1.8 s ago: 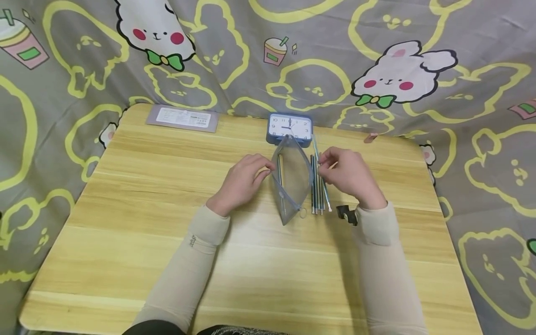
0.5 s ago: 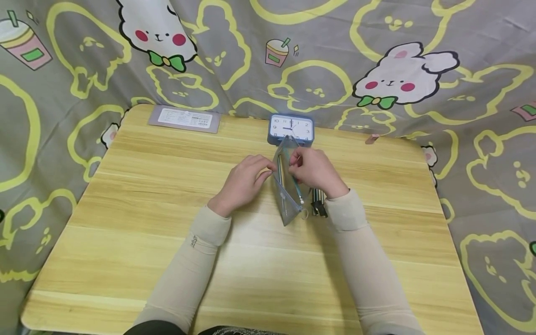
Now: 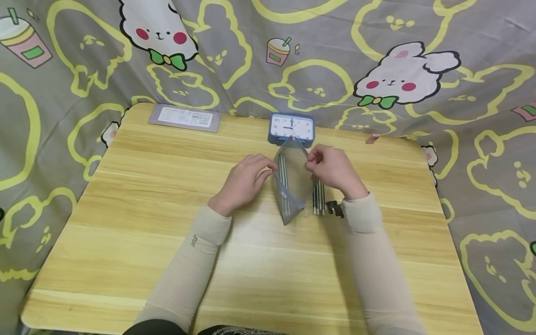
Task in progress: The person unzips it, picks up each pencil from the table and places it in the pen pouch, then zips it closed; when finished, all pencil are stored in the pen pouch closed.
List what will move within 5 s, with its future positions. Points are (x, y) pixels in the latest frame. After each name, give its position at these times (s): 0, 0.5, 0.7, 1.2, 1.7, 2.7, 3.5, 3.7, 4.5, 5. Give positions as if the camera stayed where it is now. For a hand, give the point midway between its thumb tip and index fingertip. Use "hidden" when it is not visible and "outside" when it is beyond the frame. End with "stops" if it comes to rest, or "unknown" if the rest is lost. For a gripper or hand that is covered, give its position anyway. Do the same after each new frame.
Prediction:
yellow pencil: (323, 189) (323, 189) (323, 189) (326, 184) (323, 173) (289, 174) hidden hidden hidden hidden
right hand: (310, 164) (329, 175) (324, 178) (326, 181) (324, 169) (290, 169) (298, 166) (313, 163) (321, 177) (323, 175)

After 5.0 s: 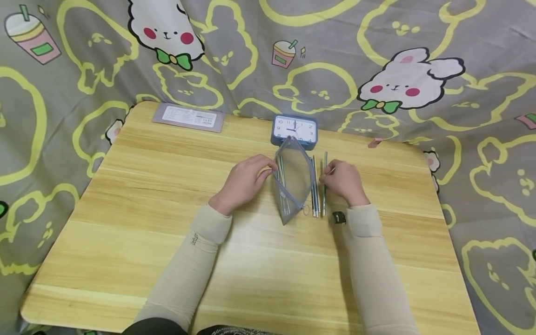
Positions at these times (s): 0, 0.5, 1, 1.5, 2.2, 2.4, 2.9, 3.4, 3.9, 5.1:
blue pencil: (325, 183) (323, 177) (296, 176) (296, 175) (296, 179) (294, 179) hidden hidden hidden hidden
right hand: (326, 177) (322, 170) (295, 167) (293, 164) (291, 164) (291, 165) (307, 163) (325, 167) (325, 177) (326, 180)

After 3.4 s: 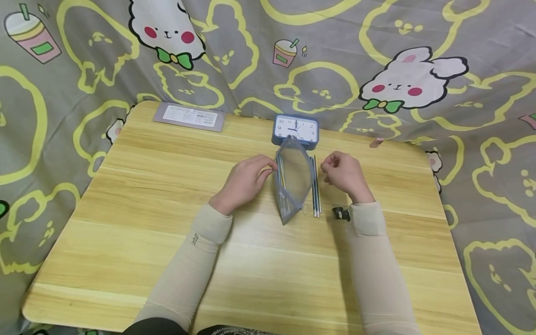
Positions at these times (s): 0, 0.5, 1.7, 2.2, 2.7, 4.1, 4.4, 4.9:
yellow pencil: (317, 185) (317, 185) (325, 184) (317, 178) (298, 175) (282, 175) stops
right hand: (326, 167) (326, 177) (327, 180) (319, 174) (299, 171) (298, 167) (318, 164) (325, 176)

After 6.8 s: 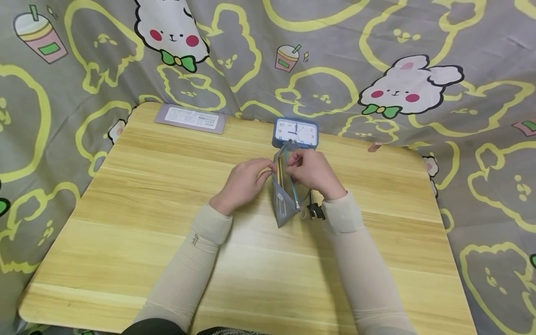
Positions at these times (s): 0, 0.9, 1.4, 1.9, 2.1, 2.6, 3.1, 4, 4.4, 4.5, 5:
blue pencil: (293, 181) (279, 177) (279, 177) (279, 177) (279, 177) hidden hidden hidden hidden hidden hidden
black pencil: (312, 191) (312, 191) (312, 191) (308, 195) (313, 186) (302, 181) (292, 179) (289, 181) (279, 177) stops
right hand: (290, 168) (291, 168) (314, 163) (311, 181) (315, 178) (303, 173) (292, 170) (288, 171) (302, 161) (306, 154) (289, 144)

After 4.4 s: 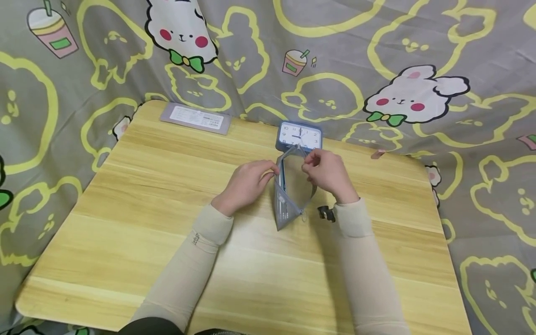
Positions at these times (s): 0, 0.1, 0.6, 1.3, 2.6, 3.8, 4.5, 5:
gray mesh pen pouch: (293, 188) (294, 188) (292, 187) (296, 185) (311, 195) (318, 189) (321, 191) (298, 192)
left hand: (277, 173) (277, 173) (277, 173) (260, 177) (271, 185) (271, 188) (270, 186) (257, 180)
right hand: (306, 165) (310, 158) (294, 148) (340, 179) (357, 194) (277, 188) (275, 181) (354, 186)

